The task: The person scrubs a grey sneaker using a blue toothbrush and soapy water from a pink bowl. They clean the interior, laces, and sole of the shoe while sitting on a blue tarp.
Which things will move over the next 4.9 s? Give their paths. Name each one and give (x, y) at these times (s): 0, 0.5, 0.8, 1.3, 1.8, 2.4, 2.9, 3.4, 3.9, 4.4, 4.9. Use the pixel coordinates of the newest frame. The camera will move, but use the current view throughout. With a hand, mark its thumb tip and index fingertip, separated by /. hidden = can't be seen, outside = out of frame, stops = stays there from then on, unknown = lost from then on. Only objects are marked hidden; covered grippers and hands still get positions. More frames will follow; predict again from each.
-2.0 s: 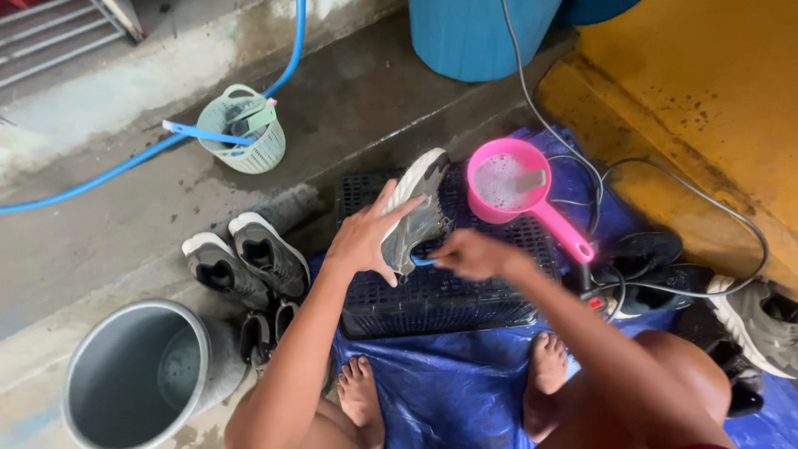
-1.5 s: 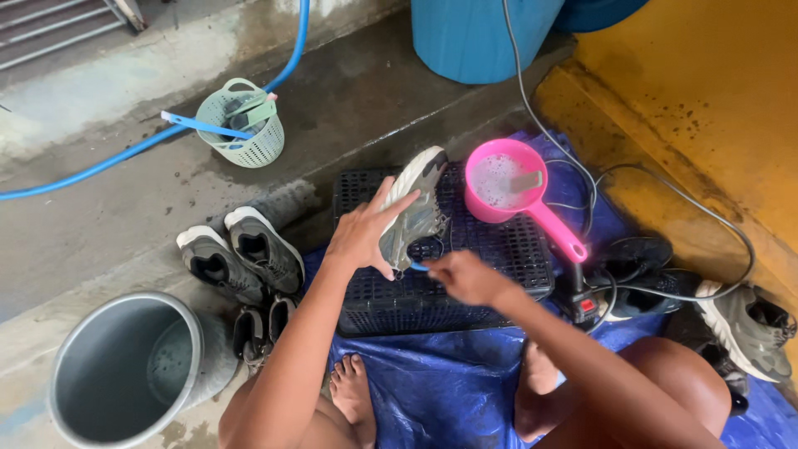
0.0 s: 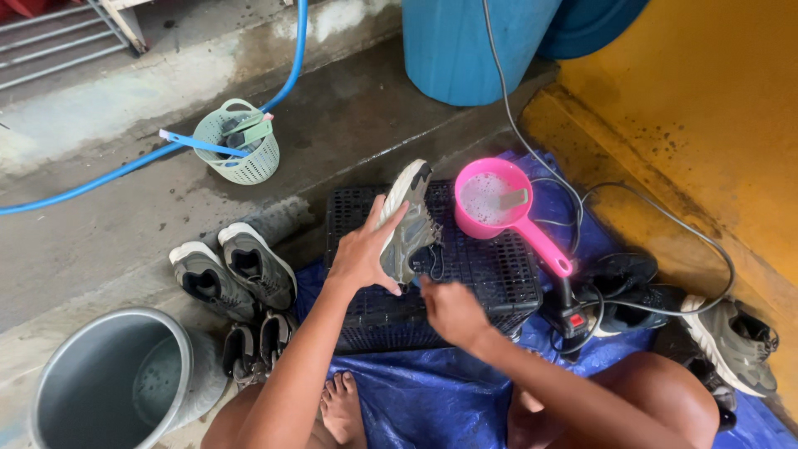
blue cleaning brush: (419, 282) (434, 254) (427, 259) (436, 251) (420, 264) (416, 269) (426, 262) (426, 275) (439, 268) (453, 260) (490, 208)
left hand: (396, 297)/(407, 204) (398, 297)/(407, 204) (398, 295)/(407, 202) (401, 296)/(408, 203) (403, 298)/(407, 202) (402, 296)/(407, 201) (401, 294)/(406, 200) (407, 285)/(398, 195) (405, 286)/(401, 197) (404, 290)/(395, 196) (414, 252)/(394, 197)
right hand: (421, 295)/(420, 298) (445, 274)/(444, 266) (438, 282)/(434, 268) (450, 270)/(444, 254) (432, 275)/(430, 265) (430, 298)/(423, 272) (438, 286)/(436, 251) (434, 300)/(423, 279) (446, 267)/(435, 240) (475, 263)/(465, 258) (503, 223)/(504, 220)

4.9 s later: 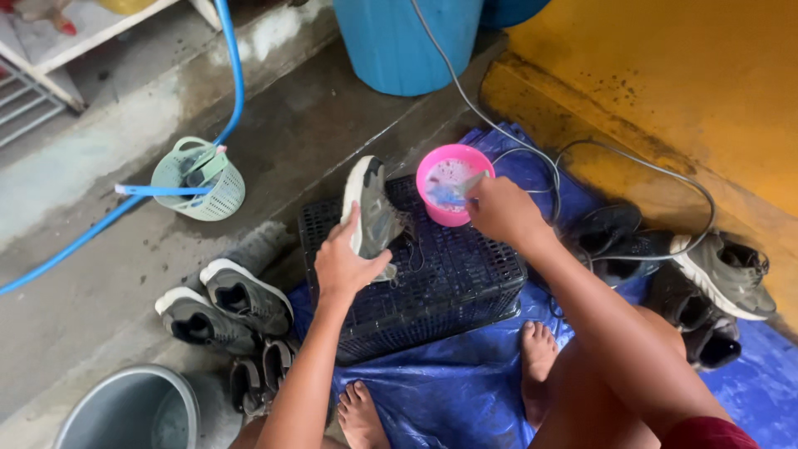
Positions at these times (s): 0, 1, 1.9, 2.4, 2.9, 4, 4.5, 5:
blue cleaning brush: (454, 196) (419, 235) (413, 260) (417, 253) (405, 265) (406, 276) (406, 276) (419, 244)
right hand: (469, 208)/(471, 205) (435, 261)/(420, 233) (439, 288)/(424, 260) (434, 276)/(419, 252) (436, 292)/(417, 269) (424, 282)/(414, 282) (418, 277)/(412, 279) (435, 257)/(433, 247)

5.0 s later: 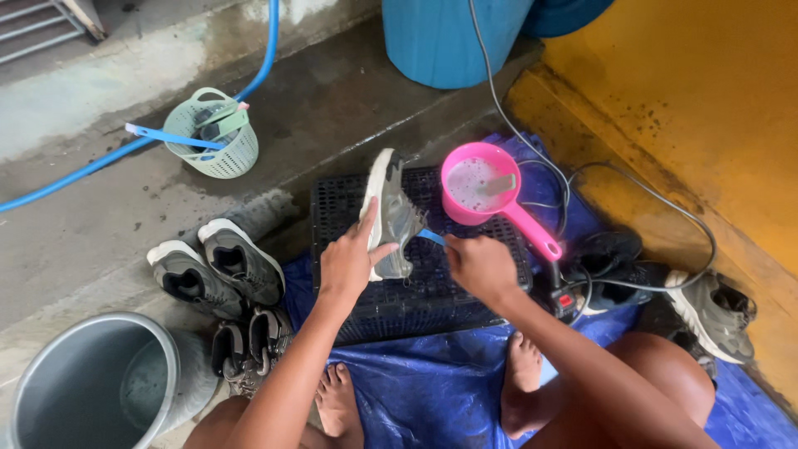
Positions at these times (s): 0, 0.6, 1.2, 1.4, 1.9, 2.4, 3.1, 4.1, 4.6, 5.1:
left hand: (396, 245)/(375, 200) (408, 256)/(376, 202) (408, 257)/(376, 204) (408, 256)/(375, 202) (407, 258)/(377, 203) (407, 254)/(376, 203) (405, 258)/(376, 205) (402, 263)/(375, 206) stops
right hand: (449, 252)/(448, 242) (434, 252)/(427, 229) (428, 251)/(426, 235) (435, 264)/(436, 259) (425, 245)/(426, 249) (423, 248)/(423, 246) (425, 252)/(423, 241) (429, 254)/(432, 244) stops

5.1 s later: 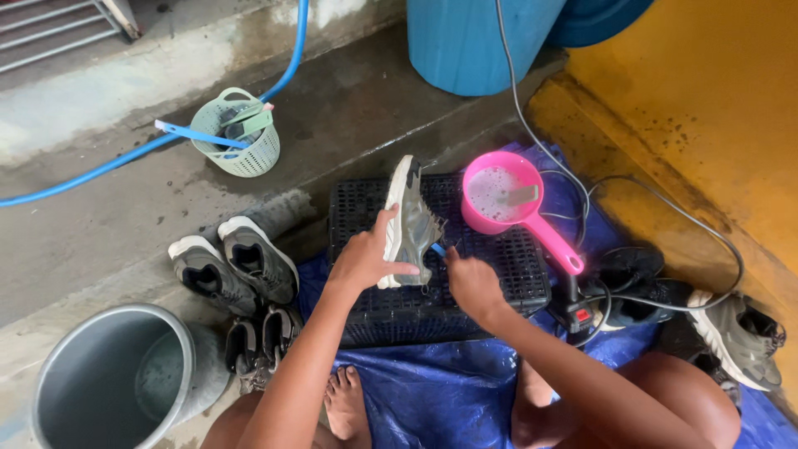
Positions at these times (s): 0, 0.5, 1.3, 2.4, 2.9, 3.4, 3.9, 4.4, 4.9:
blue cleaning brush: (440, 251) (444, 253) (446, 248) (434, 275) (437, 275) (426, 282) (433, 279) (427, 280) (442, 253)
right hand: (449, 264)/(452, 248) (455, 266)/(454, 249) (454, 257)/(458, 250) (448, 278)/(447, 287) (459, 274)/(471, 286) (434, 280)/(438, 294) (446, 278)/(455, 291) (434, 289)/(436, 289) (449, 261)/(452, 257)

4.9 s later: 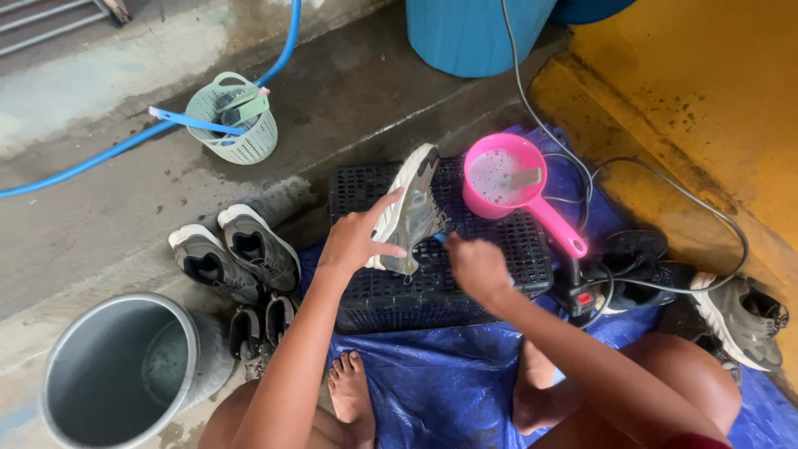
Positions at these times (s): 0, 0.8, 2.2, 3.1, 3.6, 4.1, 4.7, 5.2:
blue cleaning brush: (443, 238) (424, 273) (508, 192) (447, 233) (442, 249) (429, 265) (429, 255) (444, 258)
left hand: (405, 261)/(401, 196) (405, 260)/(401, 195) (411, 223)/(388, 182) (429, 236)/(406, 188) (430, 240)/(408, 191) (427, 241)/(412, 188) (428, 236)/(411, 186) (428, 239)/(397, 197)
right hand: (450, 247)/(454, 243) (433, 288)/(437, 285) (526, 202)/(521, 191) (461, 251)/(461, 250) (454, 263)/(459, 272) (437, 264)/(443, 267) (438, 277)/(439, 278) (456, 278)/(456, 250)

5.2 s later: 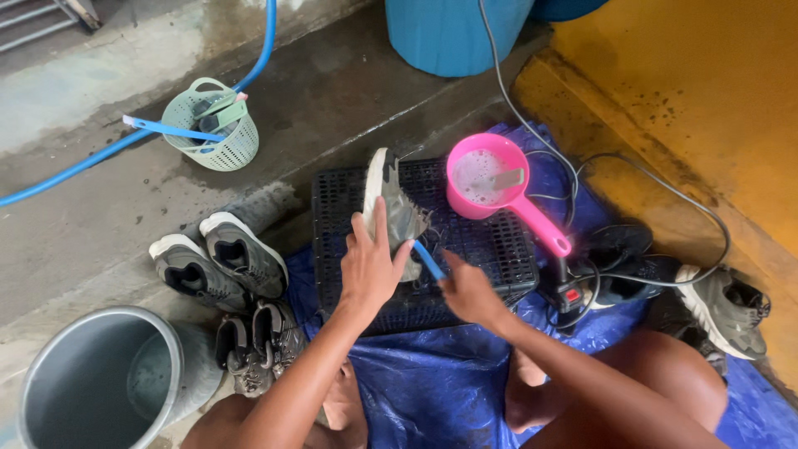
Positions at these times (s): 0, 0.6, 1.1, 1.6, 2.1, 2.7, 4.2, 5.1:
grey sneaker with white sole: (395, 213) (396, 219) (394, 218) (398, 215) (397, 222) (371, 160) (383, 234) (381, 231)
blue cleaning brush: (429, 261) hidden hidden hidden (436, 256) (458, 206) (482, 175) (424, 245)
left hand: (411, 243)/(378, 201) (399, 288)/(395, 193) (398, 282)/(394, 192) (398, 282)/(395, 193) (401, 190)/(356, 155) (359, 178)/(326, 143) (404, 265)/(365, 188) (385, 274)/(383, 187)
right hand: (441, 281)/(441, 252) (429, 238)/(430, 255) (425, 236)/(431, 249) (425, 246)/(431, 256) (454, 275)/(464, 290) (493, 219)/(494, 237) (506, 190)/(506, 182) (432, 260)/(429, 256)

